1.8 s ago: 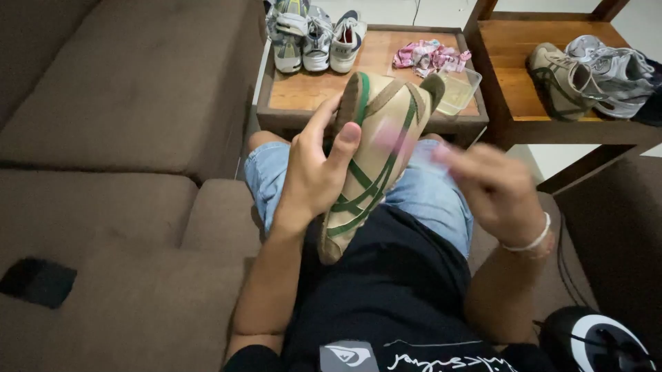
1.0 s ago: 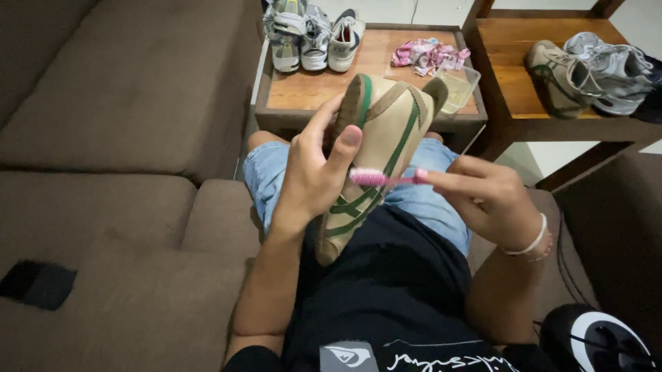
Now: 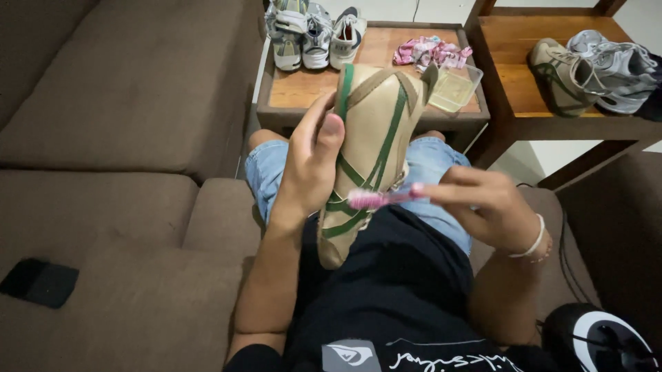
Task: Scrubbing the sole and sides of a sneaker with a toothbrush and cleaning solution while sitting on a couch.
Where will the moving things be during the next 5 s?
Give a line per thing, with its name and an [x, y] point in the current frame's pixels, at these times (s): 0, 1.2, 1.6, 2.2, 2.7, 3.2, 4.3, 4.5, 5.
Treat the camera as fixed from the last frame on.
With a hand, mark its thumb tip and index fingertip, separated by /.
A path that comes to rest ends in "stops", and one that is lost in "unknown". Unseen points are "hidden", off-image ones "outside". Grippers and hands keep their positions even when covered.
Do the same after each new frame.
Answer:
pink toothbrush: [394, 196] [406, 168] [430, 144] [389, 204] [389, 197] [403, 186] [435, 138] [440, 136] [426, 148]
left hand: [341, 109]/[357, 79] [360, 131]/[354, 87] [351, 127]/[349, 88] [339, 108]/[351, 80] [324, 106]/[344, 74] [316, 105]/[347, 87] [361, 133]/[360, 92] [359, 133]/[353, 90] [341, 120]/[353, 84]
right hand: [439, 189]/[414, 188] [444, 176]/[428, 162] [459, 164]/[450, 143] [431, 196]/[411, 196] [431, 191]/[409, 188] [443, 191]/[428, 178] [464, 162]/[457, 140] [469, 157]/[463, 136] [458, 162]/[448, 144]

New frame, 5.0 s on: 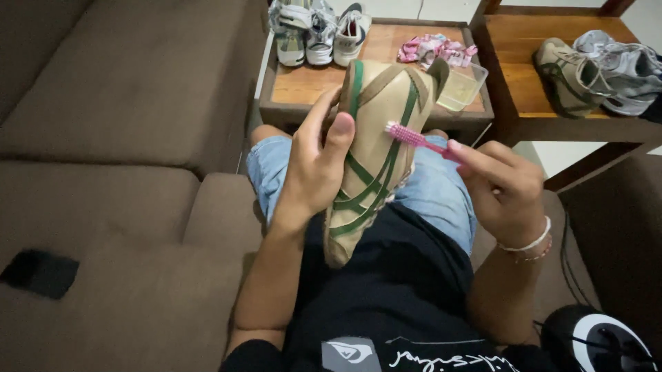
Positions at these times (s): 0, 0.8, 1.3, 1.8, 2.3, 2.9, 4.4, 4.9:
beige sneaker with green stripes: [375, 155] [375, 157] [378, 153] [376, 150] [371, 148] [369, 149] [340, 123] [338, 113]
pink toothbrush: [430, 146] [419, 157] [405, 180] [411, 167] [403, 172] [394, 182] [469, 86] [465, 92]
left hand: [346, 116]/[358, 79] [350, 120]/[353, 84] [355, 120]/[357, 81] [347, 119]/[357, 82] [336, 108]/[348, 86] [340, 102]/[339, 73] [314, 108]/[361, 112] [321, 105]/[352, 100]
right hand: [463, 161]/[452, 142] [456, 174]/[439, 159] [447, 192]/[428, 178] [450, 181]/[436, 165] [443, 188]/[427, 168] [439, 185]/[415, 177] [471, 111]/[471, 93] [466, 103]/[463, 90]

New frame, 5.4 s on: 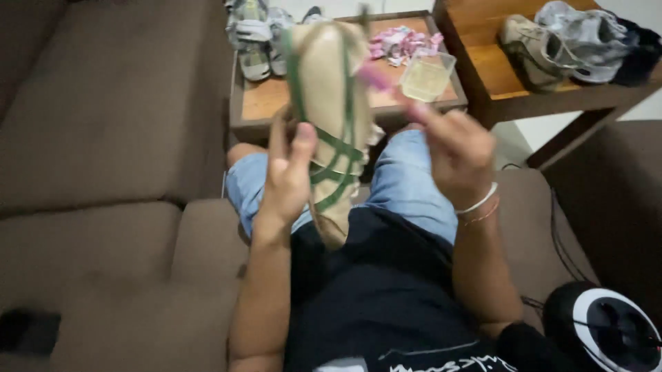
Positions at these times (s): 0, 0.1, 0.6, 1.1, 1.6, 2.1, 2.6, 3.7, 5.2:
beige sneaker with green stripes: [331, 129] [342, 129] [349, 142] [349, 144] [332, 135] [332, 131] [333, 136] [339, 145] [313, 144]
pink toothbrush: [398, 95] [389, 120] [377, 147] [383, 172] [361, 210] [358, 201] [368, 194] [404, 115] [391, 162]
left hand: [308, 127]/[301, 100] [314, 130]/[309, 98] [320, 144]/[319, 110] [312, 148]/[311, 110] [300, 143]/[296, 100] [302, 142]/[296, 104] [293, 141]/[299, 105] [299, 147]/[312, 111] [273, 139]/[295, 92]
right hand: [428, 124]/[411, 107] [423, 139]/[407, 128] [424, 159]/[405, 149] [431, 178]/[414, 169] [415, 197]/[387, 205] [413, 190]/[386, 196] [423, 195]/[398, 188] [455, 132]/[436, 119] [426, 172]/[409, 170]

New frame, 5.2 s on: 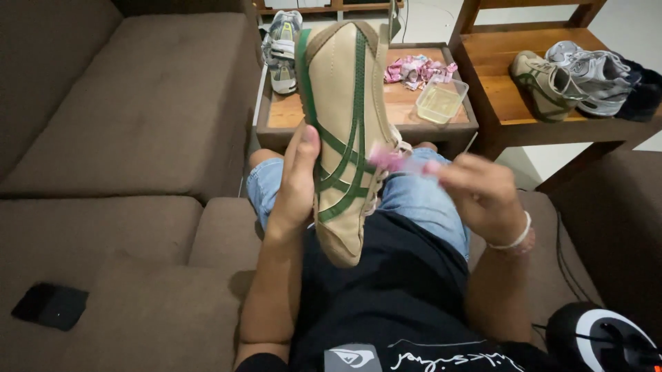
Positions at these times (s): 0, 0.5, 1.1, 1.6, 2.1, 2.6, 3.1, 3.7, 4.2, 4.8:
beige sneaker with green stripes: [345, 139] [357, 135] [356, 134] [335, 137] [347, 135] [358, 130] [332, 139] [322, 137] [329, 136] [348, 131]
pink toothbrush: [411, 164] [401, 163] [382, 204] [387, 195] [384, 197] [378, 204] [399, 165] [370, 219] [371, 226] [381, 183]
left hand: [314, 131]/[335, 96] [326, 131]/[335, 101] [328, 131]/[331, 100] [305, 131]/[327, 99] [311, 127]/[329, 102] [337, 130]/[323, 96] [303, 131]/[336, 109] [289, 110]/[324, 94] [293, 118]/[326, 100] [320, 127]/[324, 102]
right hand: [443, 176]/[427, 172] [438, 173]/[420, 168] [426, 194]/[405, 198] [428, 192]/[409, 197] [427, 196]/[404, 194] [428, 199]/[399, 202] [435, 177]/[419, 170] [417, 202]/[394, 211] [414, 203]/[393, 215] [428, 183]/[406, 185]

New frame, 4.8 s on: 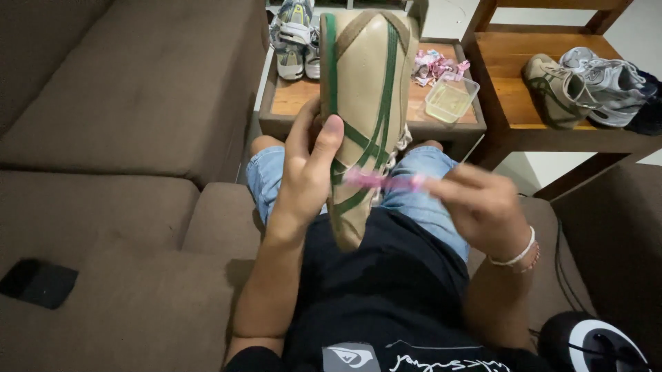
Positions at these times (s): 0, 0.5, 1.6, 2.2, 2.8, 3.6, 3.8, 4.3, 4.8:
beige sneaker with green stripes: [364, 124] [371, 120] [343, 130] [329, 132] [327, 130] [374, 123] [381, 127] [391, 135] [393, 135]
pink toothbrush: [391, 181] [395, 175] [407, 166] [373, 234] [381, 198] [422, 148] [440, 129] [433, 136] [437, 134]
left hand: [336, 118]/[340, 91] [355, 127]/[335, 87] [305, 110]/[339, 88] [282, 90]/[323, 82] [281, 90]/[317, 75] [350, 123]/[351, 85] [356, 133]/[355, 98] [363, 139]/[363, 100] [363, 139]/[363, 103]
right hand: [440, 184]/[418, 185] [445, 180]/[423, 179] [441, 175]/[424, 167] [423, 215]/[396, 221] [422, 199]/[400, 197] [462, 163]/[444, 153] [481, 150]/[472, 134] [484, 148]/[468, 136] [487, 148]/[471, 137]

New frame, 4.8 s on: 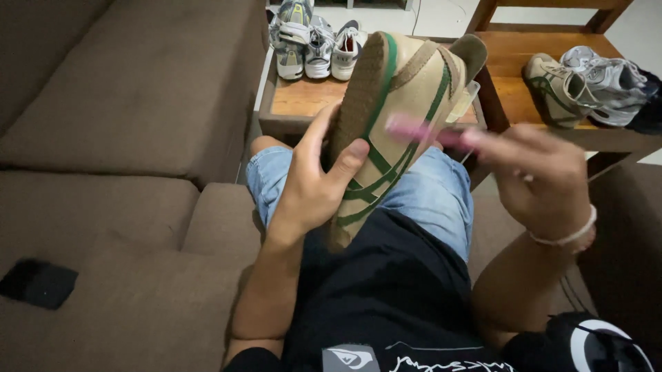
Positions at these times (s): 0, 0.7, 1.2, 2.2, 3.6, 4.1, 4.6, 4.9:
beige sneaker with green stripes: [394, 135] [315, 127] [332, 128] [389, 138] [353, 123] [337, 125] [347, 126] [356, 125]
pink toothbrush: [439, 134] [464, 106] [456, 115] [453, 119] [375, 212] [373, 231] [390, 200] [388, 201]
left hand: [364, 140]/[363, 103] [288, 97]/[322, 90] [318, 116]/[340, 108] [375, 139]/[367, 102] [321, 118]/[333, 83] [307, 116]/[326, 84] [318, 125]/[330, 91] [324, 121]/[336, 87]
right hand: [489, 149]/[473, 137] [466, 122]/[461, 108] [460, 126]/[455, 119] [478, 151]/[466, 133] [426, 199]/[401, 204] [425, 211]/[399, 220] [437, 197]/[412, 195] [435, 197]/[410, 194]

